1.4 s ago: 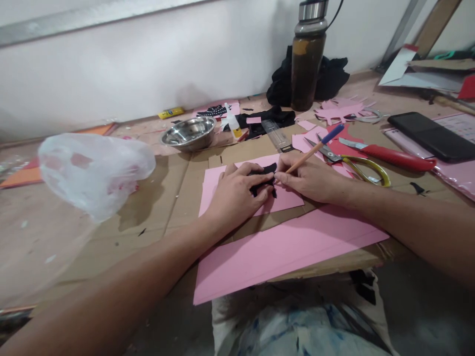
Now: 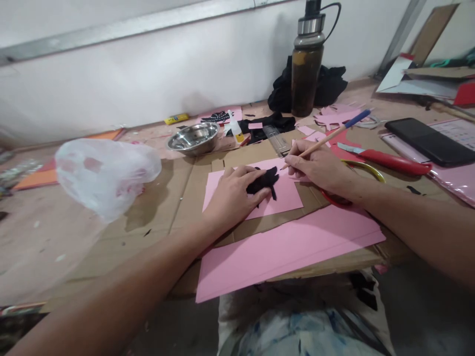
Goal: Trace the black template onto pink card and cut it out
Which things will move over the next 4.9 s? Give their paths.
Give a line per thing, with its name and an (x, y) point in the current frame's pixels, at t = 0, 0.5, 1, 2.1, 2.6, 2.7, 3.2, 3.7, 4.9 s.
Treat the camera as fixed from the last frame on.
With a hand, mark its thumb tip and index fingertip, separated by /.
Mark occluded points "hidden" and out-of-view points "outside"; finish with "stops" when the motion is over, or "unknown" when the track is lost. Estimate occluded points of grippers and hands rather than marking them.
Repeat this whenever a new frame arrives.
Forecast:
black animal-shaped template with pink backing: (263, 182) (257, 181) (254, 182) (206, 155) (226, 165) (233, 166) (253, 183) (254, 183) (257, 180)
orange pencil with blue cap: (325, 139) (325, 139) (325, 138) (328, 158) (326, 159) (326, 159) (324, 167) (319, 187) (309, 184)
left hand: (268, 190)/(267, 174) (265, 191)/(259, 170) (264, 198)/(253, 182) (213, 153)/(206, 149) (236, 164)/(245, 154) (241, 168)/(253, 160) (255, 190)/(261, 168) (257, 190)/(257, 181) (261, 185)/(253, 184)
right hand: (286, 162)/(293, 166) (289, 158)/(297, 161) (292, 156)/(297, 158) (294, 148)/(289, 157) unknown

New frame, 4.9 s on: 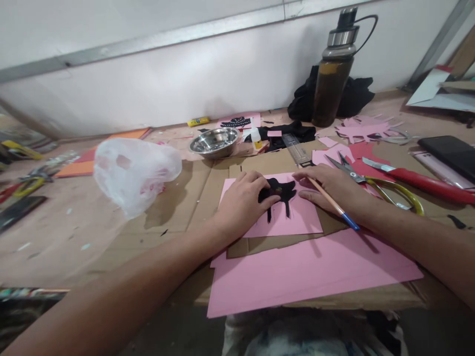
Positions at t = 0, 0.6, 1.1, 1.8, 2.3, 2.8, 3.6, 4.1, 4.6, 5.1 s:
orange pencil with blue cap: (330, 200) (329, 201) (327, 201) (324, 201) (326, 202) (338, 197) (335, 203) (346, 204) (336, 216) (339, 216)
left hand: (279, 196)/(270, 194) (280, 197)/(270, 196) (275, 194)/(269, 194) (274, 193)/(267, 194) (276, 201)/(267, 195) (276, 202)/(272, 196) (276, 203)/(270, 197) (274, 205)/(270, 197) (211, 163)/(220, 163) (232, 180)/(239, 182)
right hand: (299, 189)/(293, 180) (298, 191)/(292, 179) (296, 194)/(292, 181) (294, 191)/(291, 182) (296, 190)/(291, 180) (304, 176)/(296, 176) (302, 183)/(295, 182) (303, 181)/(293, 182) (299, 197)/(286, 201) (299, 197)/(287, 197)

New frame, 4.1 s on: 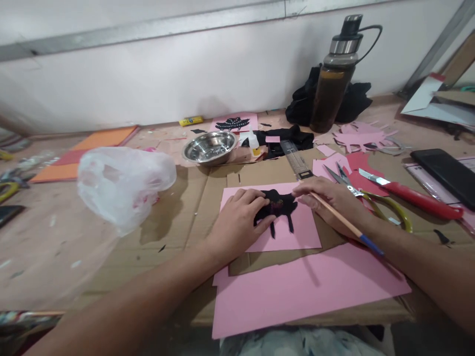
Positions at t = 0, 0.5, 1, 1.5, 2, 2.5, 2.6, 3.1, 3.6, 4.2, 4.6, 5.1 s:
orange pencil with blue cap: (344, 221) (334, 231) (336, 231) (335, 230) (340, 225) (320, 168) (309, 168) (303, 171) (303, 171) (303, 169) stops
left hand: (274, 217)/(269, 208) (211, 179)/(220, 178) (232, 195)/(239, 196) (237, 196)/(242, 193) (279, 226)/(276, 201) (280, 229)/(275, 201) (280, 229)/(275, 201) (279, 228)/(274, 201) stops
right hand: (303, 195)/(293, 196) (299, 210)/(285, 213) (299, 210)/(286, 209) (298, 213)/(286, 211) (297, 207)/(284, 204) (282, 176)/(283, 184) (276, 179)/(278, 185) (271, 183)/(275, 190) (273, 182)/(279, 189) (274, 180)/(282, 187) stops

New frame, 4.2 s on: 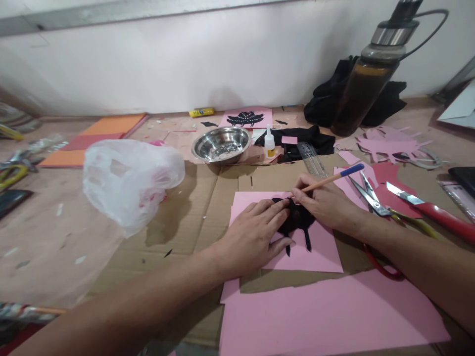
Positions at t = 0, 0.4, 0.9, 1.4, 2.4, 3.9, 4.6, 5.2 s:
right hand: (293, 190)/(300, 198) (294, 189)/(302, 198) (295, 190)/(303, 198) (296, 190)/(305, 198) (298, 191)/(307, 199) (298, 193)/(311, 199) (297, 192)/(307, 198) (294, 190)/(302, 197)

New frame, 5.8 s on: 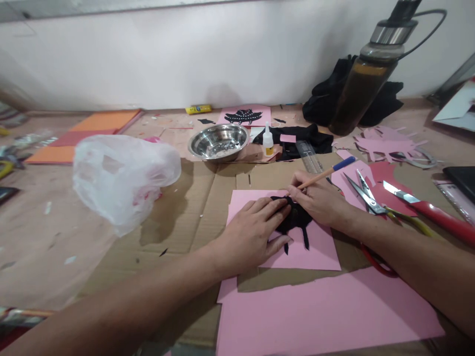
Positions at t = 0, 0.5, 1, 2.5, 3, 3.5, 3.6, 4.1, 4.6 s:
black animal-shaped template with pink backing: (294, 216) (294, 216) (286, 214) (296, 151) (301, 157) stops
orange pencil with blue cap: (323, 175) (322, 176) (365, 182) outside (393, 228) (373, 218) (370, 218) (355, 202) (329, 190)
small pink card with traced outline: (284, 228) (284, 228) (284, 228) (284, 228) (284, 228) (284, 228) (284, 228) (272, 234) (273, 240)
left hand: (293, 240)/(290, 209) (293, 240)/(291, 209) (285, 237)/(280, 203) (292, 150)/(290, 154) (297, 164)/(295, 159) (274, 174)/(275, 165) (263, 180)/(261, 169) (255, 210)/(252, 181) (257, 214)/(252, 194)
right hand: (290, 188)/(297, 195) (287, 188)/(295, 197) (302, 176)/(308, 184) (352, 177)/(345, 176) (332, 179)/(321, 173) (341, 181)/(329, 172) (341, 180)/(329, 171) (340, 171)/(326, 160) (327, 166)/(314, 161)

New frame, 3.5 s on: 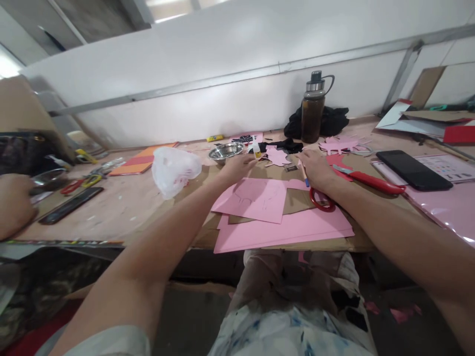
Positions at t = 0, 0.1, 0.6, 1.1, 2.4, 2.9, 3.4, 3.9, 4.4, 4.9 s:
orange pencil with blue cap: (304, 171) (302, 172) (294, 165) (286, 166) (278, 162) stops
small pink card with traced outline: (252, 199) (252, 199) (253, 200) (251, 200) (249, 203) (247, 200) (250, 181) (275, 143) (269, 144) (243, 136)
left hand: (255, 164)/(259, 162) (248, 168)/(249, 164) (245, 191)/(244, 174) (245, 191)/(243, 181) (240, 193)/(241, 182) (235, 198)/(225, 194) (229, 169)/(224, 172) (220, 122)/(247, 135) (267, 159)/(270, 154) (246, 150)/(250, 146)
right hand: (301, 165)/(295, 162) (300, 164)/(295, 162) (298, 157)/(291, 154) (294, 158)/(288, 158) (265, 201)/(261, 202) (271, 194)/(268, 184) (271, 171)/(280, 144) (296, 146)/(300, 142) (289, 149)/(292, 147) (317, 176)/(321, 177)

